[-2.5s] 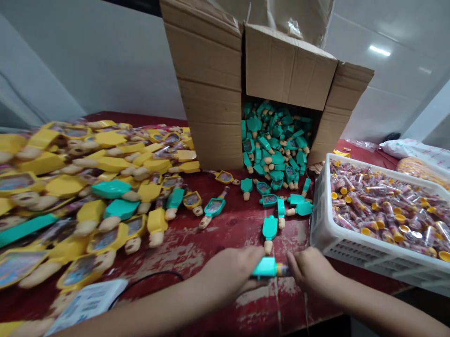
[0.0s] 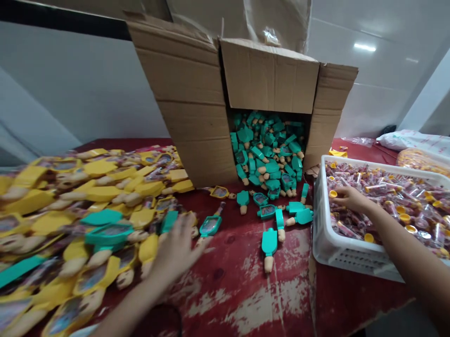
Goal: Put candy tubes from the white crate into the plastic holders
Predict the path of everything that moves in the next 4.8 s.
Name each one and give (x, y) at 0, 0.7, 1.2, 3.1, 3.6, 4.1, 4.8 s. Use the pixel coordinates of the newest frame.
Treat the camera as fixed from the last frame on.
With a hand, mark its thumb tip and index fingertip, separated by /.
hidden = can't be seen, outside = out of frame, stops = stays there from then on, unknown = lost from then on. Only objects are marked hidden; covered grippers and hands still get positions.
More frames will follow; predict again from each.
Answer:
teal plastic holder: (269, 242) (241, 266) (248, 324) hidden (56, 268) stops
teal plastic holder: (279, 218) (279, 218) (279, 218) (279, 218) (279, 218) (270, 221) (255, 318)
candy tube with yellow cap: (339, 194) (281, 260) (280, 313) (270, 274) hidden hidden hidden
candy tube with yellow cap: hidden hidden hidden hidden hidden (362, 173) (289, 308)
right hand: (330, 198)/(334, 202) (269, 265)/(266, 249) (286, 321)/(274, 297) (283, 269)/(296, 268) (338, 191)/(332, 185) (356, 174)/(347, 180) (285, 324)/(285, 298)

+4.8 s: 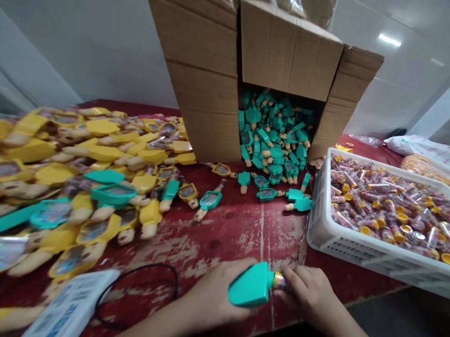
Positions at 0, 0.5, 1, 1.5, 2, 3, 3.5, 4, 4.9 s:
teal plastic holder: (250, 286) (255, 291) (253, 281) (250, 291) (255, 282) (247, 283) hidden hidden (42, 169)
teal plastic holder: (266, 194) (266, 194) (266, 194) (266, 194) (266, 194) (266, 194) (266, 194) (266, 194) (249, 216)
candy tube with yellow cap: (283, 281) (283, 299) (285, 284) (281, 296) (285, 288) (274, 293) (260, 296) (209, 266) (67, 181)
left hand: (249, 311)/(258, 271) (243, 292)/(264, 279) (241, 284)/(258, 275) (240, 320)/(259, 278) (234, 272)/(263, 261) (230, 271)/(256, 261) unknown
right hand: (278, 294)/(279, 272) (274, 291)/(281, 316) (276, 284)/(278, 297) (277, 309)/(278, 285) (275, 288)/(275, 294) (272, 274)/(272, 294) (264, 284)/(271, 288) (352, 199)/(359, 200) (305, 230)/(294, 231)

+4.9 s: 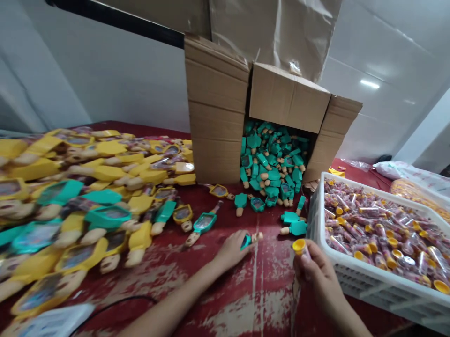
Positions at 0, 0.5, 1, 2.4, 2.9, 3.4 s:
teal plastic holder: (245, 242) (229, 259) (224, 271) hidden (212, 243) (40, 220)
candy tube with yellow cap: (303, 253) (254, 287) (254, 299) (254, 296) (227, 262) hidden
left hand: (256, 241)/(251, 240) (236, 248)/(232, 241) (230, 265)/(229, 243) unknown
right hand: (301, 253)/(291, 255) (244, 289)/(247, 272) (240, 299)/(240, 285) (260, 280)/(244, 301) (272, 280)/(254, 296) (332, 207)/(337, 201)

